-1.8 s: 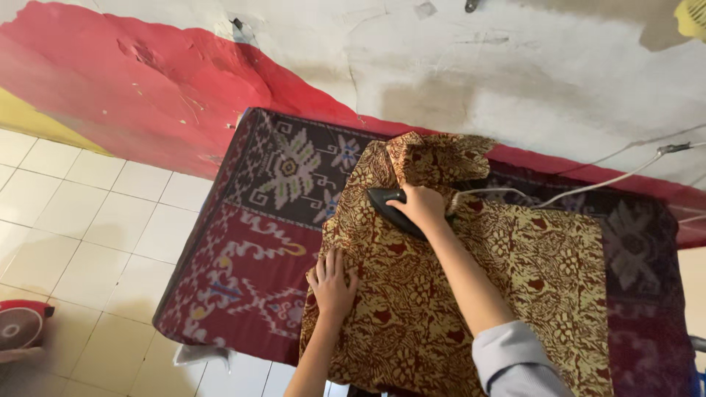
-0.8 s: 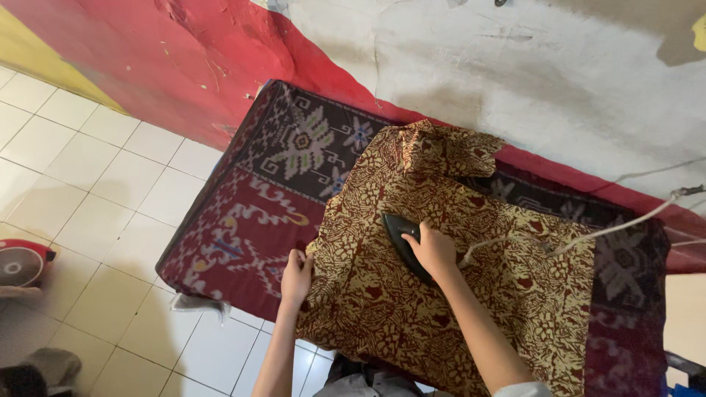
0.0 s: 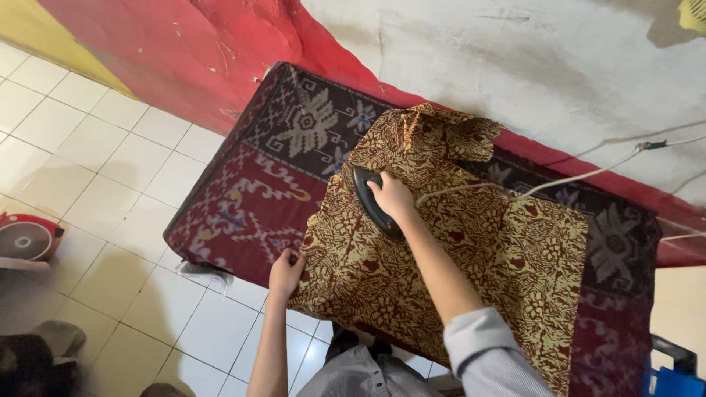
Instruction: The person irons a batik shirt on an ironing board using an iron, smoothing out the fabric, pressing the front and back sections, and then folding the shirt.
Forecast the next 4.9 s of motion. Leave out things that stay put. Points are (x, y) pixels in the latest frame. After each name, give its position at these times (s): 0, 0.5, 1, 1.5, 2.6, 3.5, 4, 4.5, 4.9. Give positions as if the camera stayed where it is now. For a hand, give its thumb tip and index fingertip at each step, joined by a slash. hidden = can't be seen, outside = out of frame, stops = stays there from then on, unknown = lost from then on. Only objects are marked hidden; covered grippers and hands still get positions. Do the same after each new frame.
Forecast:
black clothes iron: (377, 203) (439, 270) (398, 263) (350, 238) (365, 293) (347, 275) (434, 315) (373, 265) (346, 230)
yellow and brown batik shirt: (439, 248) (443, 252) (441, 255) (434, 263) (435, 262) (437, 265) (440, 264) stops
left hand: (305, 253)/(298, 259) (299, 257)/(295, 263) (297, 257)/(302, 259) (301, 258)/(305, 264) (296, 279)/(294, 284) (296, 265)/(292, 264) (326, 255)/(321, 239) (317, 237)/(299, 225) (314, 232)/(308, 233)
right hand: (371, 184)/(381, 181) (440, 256)/(450, 248) (393, 246)/(406, 243) (341, 218)/(356, 217) (357, 272)/(376, 285) (334, 255)/(354, 266) (438, 286)/(450, 308) (364, 249)/(385, 256) (335, 217)/(358, 219)

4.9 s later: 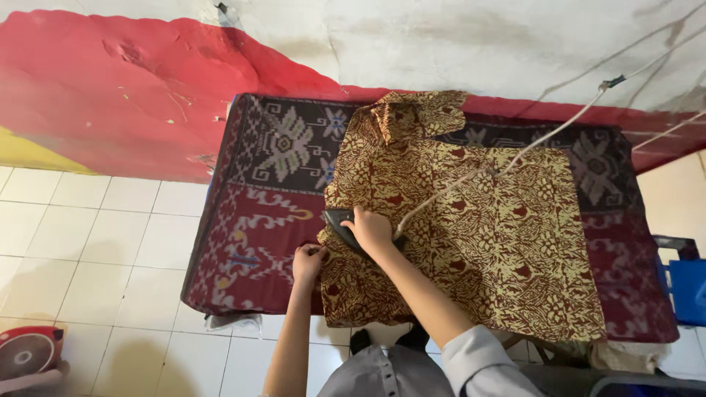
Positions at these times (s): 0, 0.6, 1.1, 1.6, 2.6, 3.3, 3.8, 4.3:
black clothes iron: (356, 233) (398, 224) (399, 210) (524, 225) (640, 181) (643, 213) (637, 206) (637, 206)
left hand: (326, 245)/(320, 247) (325, 250)/(318, 254) (339, 248)/(317, 235) (421, 235)/(402, 222) (396, 249)/(376, 239) (393, 259)/(369, 247) (387, 260)/(370, 240) (334, 279)/(310, 262)
right hand: (342, 223)/(363, 218) (382, 207)/(400, 208) (385, 197)/(406, 200) (520, 208)/(545, 209) (648, 178)/(654, 187) (626, 222)/(642, 217) (565, 271)/(580, 263) (558, 297)/(579, 283)

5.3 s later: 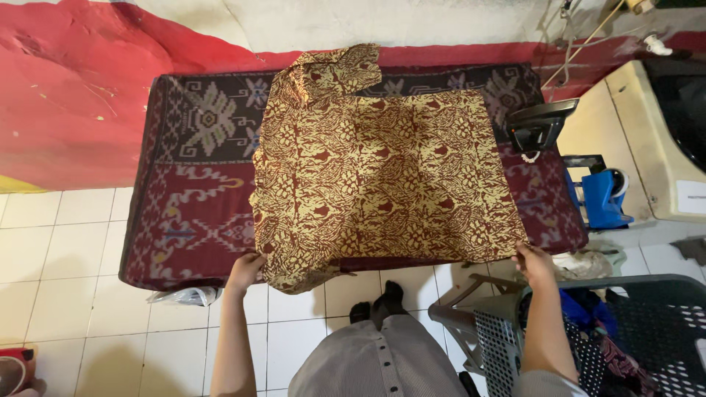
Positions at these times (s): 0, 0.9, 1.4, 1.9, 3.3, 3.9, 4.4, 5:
yellow and brown batik shirt: (381, 176) (375, 149) (372, 154) (374, 156) (376, 140) (373, 149) stops
left hand: (268, 249)/(271, 254) (257, 170)/(262, 170) (270, 222)/(251, 229) (280, 235)/(272, 230) (265, 206)/(257, 206) (260, 203)/(255, 209) (265, 209)/(252, 211) (254, 218)/(243, 218)
right hand: (514, 236)/(512, 241) (513, 165)/(506, 163) (409, 178)/(408, 178) (324, 214)/(326, 215) (332, 195)/(324, 171) (399, 134)/(400, 133) (497, 200)/(512, 196) (501, 200)/(513, 201)

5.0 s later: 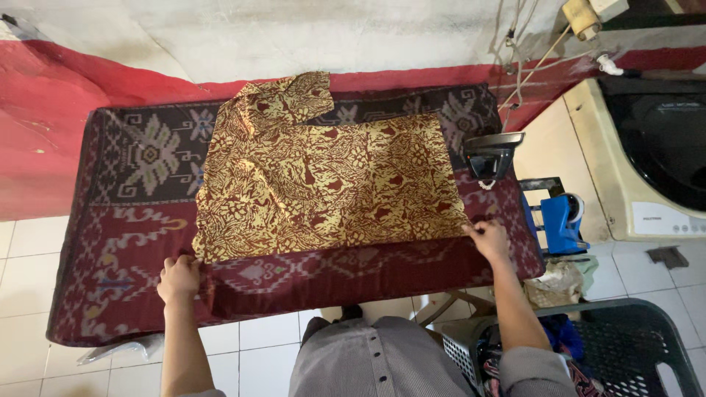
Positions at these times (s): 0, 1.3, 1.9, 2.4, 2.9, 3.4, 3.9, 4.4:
left hand: (201, 258)/(191, 258) (215, 204)/(205, 206) (208, 253)/(200, 255) (209, 255)/(195, 251) (204, 251)/(199, 252) (211, 259)/(203, 259) (294, 239)/(294, 227) (305, 242)/(298, 225)
right hand: (459, 227)/(472, 228) (431, 196)/(436, 185) (465, 225)/(481, 228) (461, 227)/(468, 228) (462, 220)/(470, 221) (461, 228)/(473, 226) (328, 238)/(325, 226) (426, 220)/(434, 198)

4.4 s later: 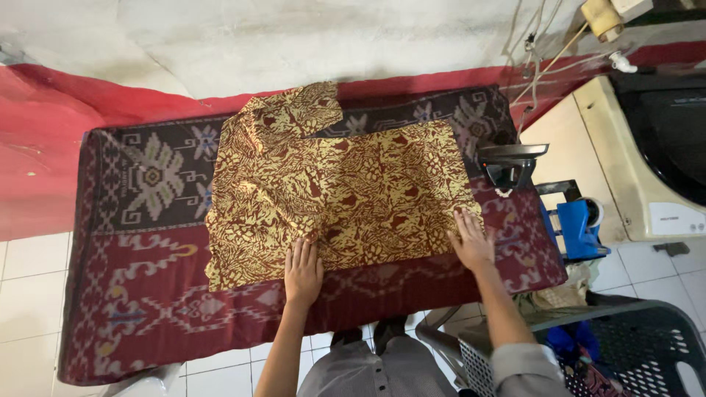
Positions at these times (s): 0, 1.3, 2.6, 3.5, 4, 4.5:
black clothes iron: (510, 165) (510, 165) (511, 165) (511, 146) (445, 227) (379, 238)
left hand: (320, 259)/(312, 242) (263, 259)/(247, 240) (377, 235)/(358, 215) (376, 233)/(356, 213) (364, 235)/(352, 217) (321, 253)/(310, 232)
right hand: (443, 231)/(450, 208) (284, 251)/(276, 233) (495, 184)/(514, 178) (511, 153)/(509, 161) (437, 225)/(442, 222) (362, 226)/(378, 227)

